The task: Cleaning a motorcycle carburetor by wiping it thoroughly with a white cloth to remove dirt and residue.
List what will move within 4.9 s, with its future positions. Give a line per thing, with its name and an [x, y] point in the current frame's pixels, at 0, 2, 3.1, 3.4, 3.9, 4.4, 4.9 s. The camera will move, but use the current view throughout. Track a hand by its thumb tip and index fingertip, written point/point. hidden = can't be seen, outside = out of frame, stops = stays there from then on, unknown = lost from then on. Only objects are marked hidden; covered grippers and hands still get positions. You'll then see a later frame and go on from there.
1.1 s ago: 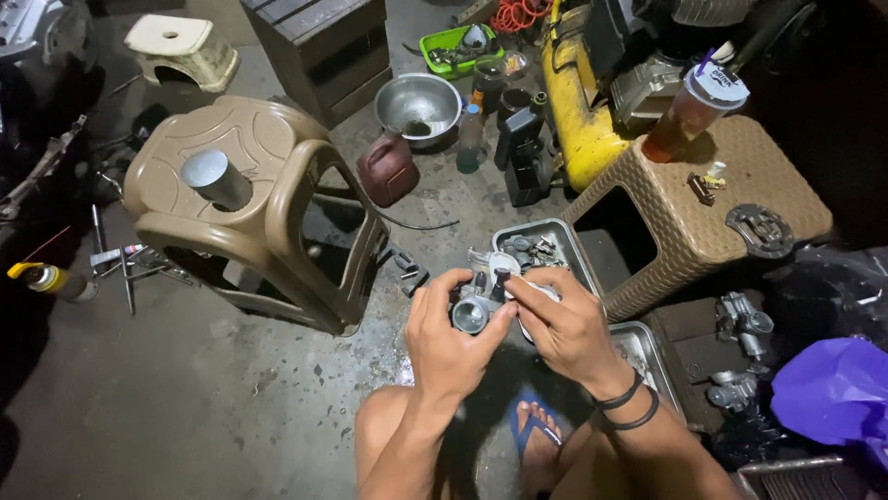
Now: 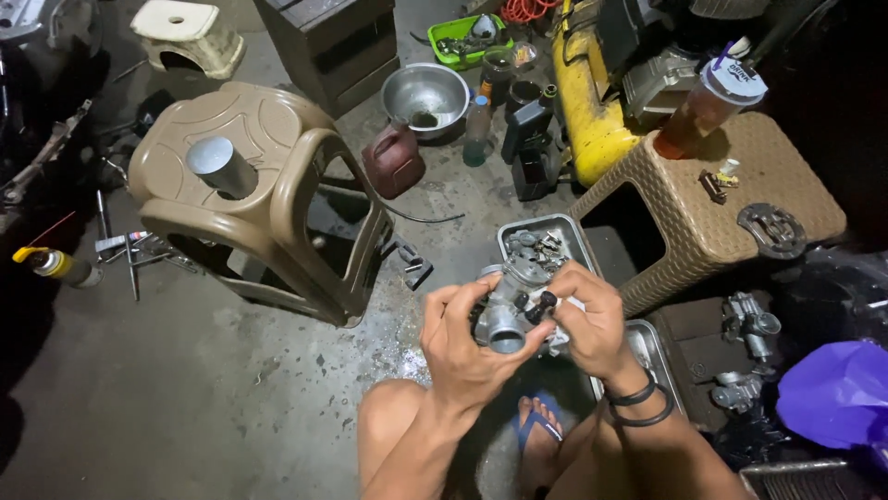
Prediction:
silver metal carburetor: [508, 312] [588, 253] [538, 290] [549, 297] stops
white cloth: [562, 326] hidden [581, 231] [594, 233] [602, 238] [597, 239] [593, 236]
left hand: [550, 321]/[485, 282] [591, 315]/[570, 256] [490, 283]/[535, 268] [507, 300]/[538, 285] [510, 303]/[538, 280] [510, 308]/[528, 280] [507, 299]/[526, 283]
right hand: [553, 295]/[549, 309] [633, 244]/[596, 233] [583, 249]/[579, 231] [591, 253]/[586, 235] [597, 258]/[592, 236] [596, 259]/[592, 236] [588, 254]/[586, 233]

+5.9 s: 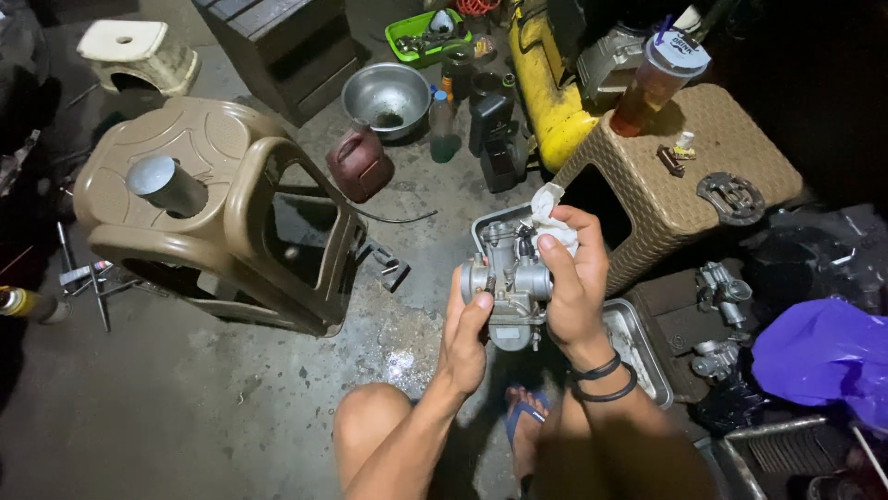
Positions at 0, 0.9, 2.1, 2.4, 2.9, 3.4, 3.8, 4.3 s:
silver metal carburetor: [506, 287] [499, 293] [497, 295] [486, 277] [477, 274] [459, 269] [435, 269] [431, 268]
white cloth: [552, 221] [504, 226] [536, 224] [557, 229] [556, 229] [540, 263] [509, 274] [509, 284]
left hand: [495, 298]/[503, 270] [458, 277]/[486, 291] [478, 281]/[490, 254] [454, 265]/[472, 274] [450, 261]/[467, 271] [439, 267]/[440, 240] [428, 266]/[409, 238] [445, 283]/[397, 255]
right hand: [542, 239]/[549, 215] [517, 239]/[503, 225] [533, 238]/[535, 220] [568, 229]/[566, 220] [548, 236]/[553, 253] [524, 249]/[528, 240] [487, 276]/[500, 246] [487, 273]/[481, 271]

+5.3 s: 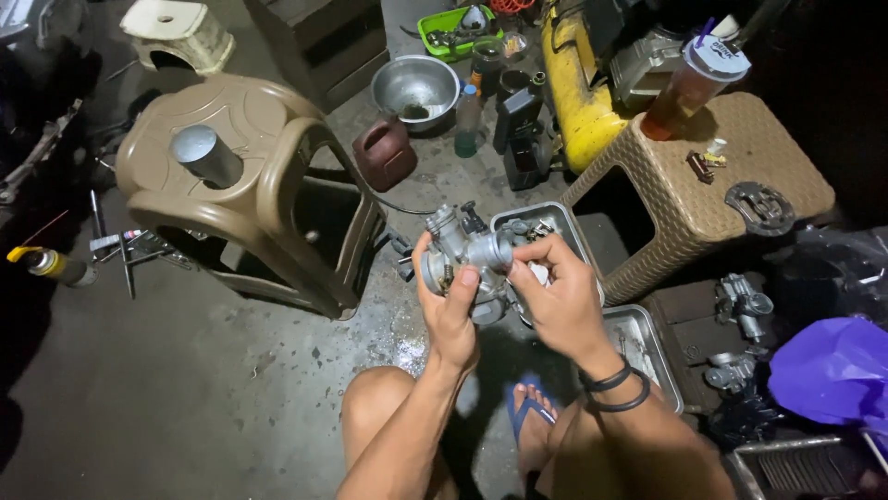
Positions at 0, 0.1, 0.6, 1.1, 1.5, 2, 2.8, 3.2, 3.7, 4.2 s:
silver metal carburetor: [466, 260] [469, 261] [459, 260] [465, 261] [460, 262] [451, 263] [466, 262] [465, 264] [461, 260] [446, 258]
white cloth: [537, 275] [541, 277] [522, 291] [529, 291] [527, 305] [514, 303] [537, 295] [534, 295] [530, 294] [519, 281]
left hand: [473, 273]/[437, 238] [476, 275]/[441, 238] [444, 261]/[439, 235] [447, 264]/[442, 234] [451, 271]/[431, 232] [438, 266]/[421, 237] [450, 258]/[464, 244] [438, 245]/[483, 245] [430, 246]/[480, 236] [407, 245]/[456, 237]
right hand: [512, 262]/[514, 253] [519, 261]/[521, 253] [499, 271]/[502, 261] [505, 269]/[511, 262] [505, 274]/[511, 262] [496, 276]/[501, 270] [551, 248]/[553, 244] [533, 252]/[537, 246] [546, 246]/[539, 234] [491, 275]/[489, 270]

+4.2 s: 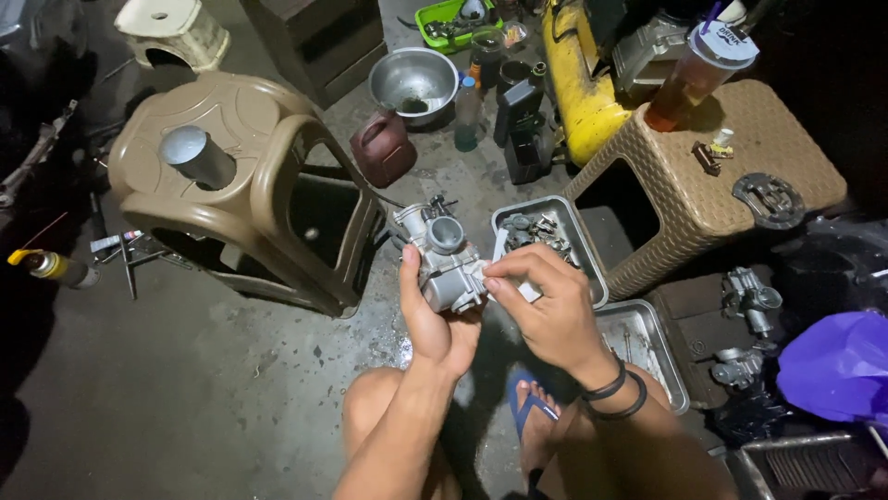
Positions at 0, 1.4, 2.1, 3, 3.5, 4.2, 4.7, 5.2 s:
silver metal carburetor: [443, 258] [462, 256] [443, 258] [445, 264] [448, 261] [457, 280] [453, 280] [460, 276]
white cloth: [516, 283] [549, 268] [511, 268] [524, 286] [526, 289] [524, 309] [508, 259] [517, 252]
left hand: [402, 247]/[453, 236] [466, 266]/[470, 255] [429, 265]/[439, 264] [486, 286]/[456, 267] [489, 279]/[450, 254] [489, 285]/[428, 257] [481, 285]/[425, 262] [486, 282]/[436, 252]
right hand: [487, 277]/[485, 272] [546, 252]/[559, 242] [500, 264]/[500, 264] [516, 260]/[512, 253] [537, 261]/[537, 251] [511, 267]/[509, 261] [500, 280]/[496, 278] [507, 269]/[507, 268]

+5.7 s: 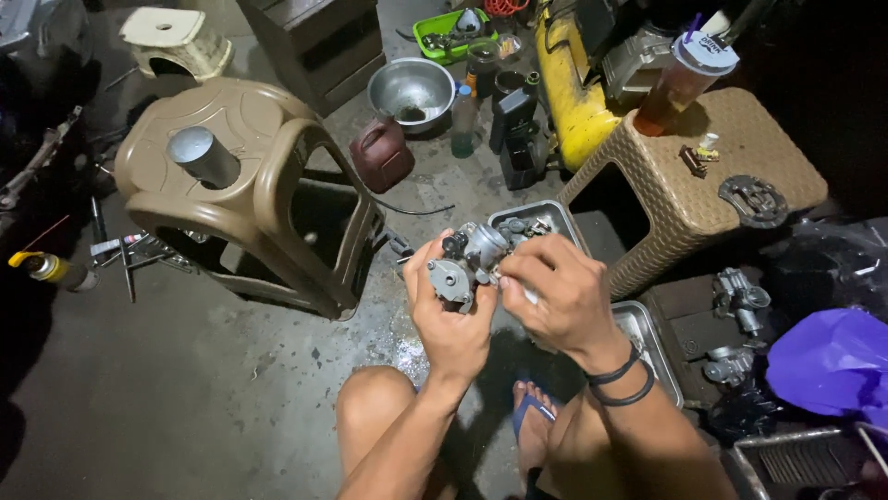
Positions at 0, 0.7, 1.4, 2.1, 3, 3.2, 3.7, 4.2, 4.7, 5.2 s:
silver metal carburetor: [468, 262] [470, 259] [472, 263] [482, 272] [477, 263] [477, 264] [482, 258] [514, 261] [491, 266] [480, 267]
white cloth: [527, 293] [524, 308] [536, 334] [542, 338] [537, 335] [543, 332] [537, 334] [559, 338] [560, 370] [554, 375]
left hand: [485, 277]/[444, 239] [486, 282]/[450, 234] [499, 291]/[469, 253] [501, 305]/[470, 253] [489, 291]/[455, 239] [480, 288]/[439, 232] [478, 300]/[456, 227] [522, 319]/[500, 255] [474, 328]/[465, 217] [442, 286]/[472, 227]
right hand: [498, 271]/[501, 273] [515, 263]/[515, 261] [565, 264]/[552, 262] [572, 268]/[559, 267] [568, 259]/[570, 233] [579, 256]/[568, 249] [568, 249]/[558, 238] [597, 241]/[586, 234] [568, 272]/[551, 257] [557, 287]/[541, 271]

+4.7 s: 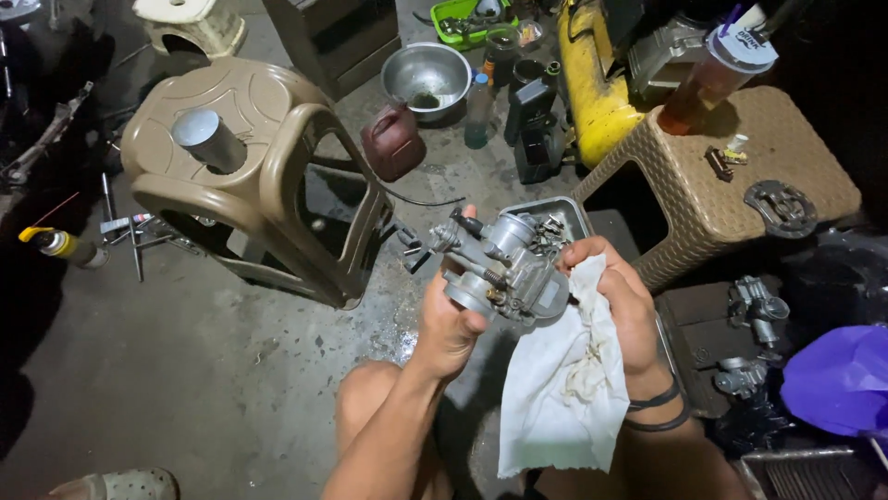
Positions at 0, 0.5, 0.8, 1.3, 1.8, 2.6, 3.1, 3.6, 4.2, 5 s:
silver metal carburetor: [502, 267] [490, 266] [484, 263] [454, 272] [449, 270] [459, 266] [453, 262] [447, 260] [454, 260] [400, 281]
white cloth: [569, 378] [562, 383] [560, 366] [532, 326] [517, 310] [517, 293] [512, 292] [505, 278] [522, 300] [436, 318]
left hand: [482, 334]/[477, 213] [449, 285]/[483, 224] [443, 265]/[479, 236] [412, 253]/[463, 225] [416, 254]/[457, 232] [434, 250]/[437, 254] [450, 261]/[426, 265] [450, 254]/[428, 257] [454, 261]/[429, 261] [375, 277]/[374, 240]
right hand: [583, 276]/[565, 259] [570, 292]/[553, 273] [589, 263]/[559, 261] [563, 267]/[567, 254] [496, 291]/[501, 277] [515, 272]/[505, 268] [509, 283]/[505, 280] [482, 299]/[477, 298] [500, 286]/[494, 282] [441, 315]/[445, 305]

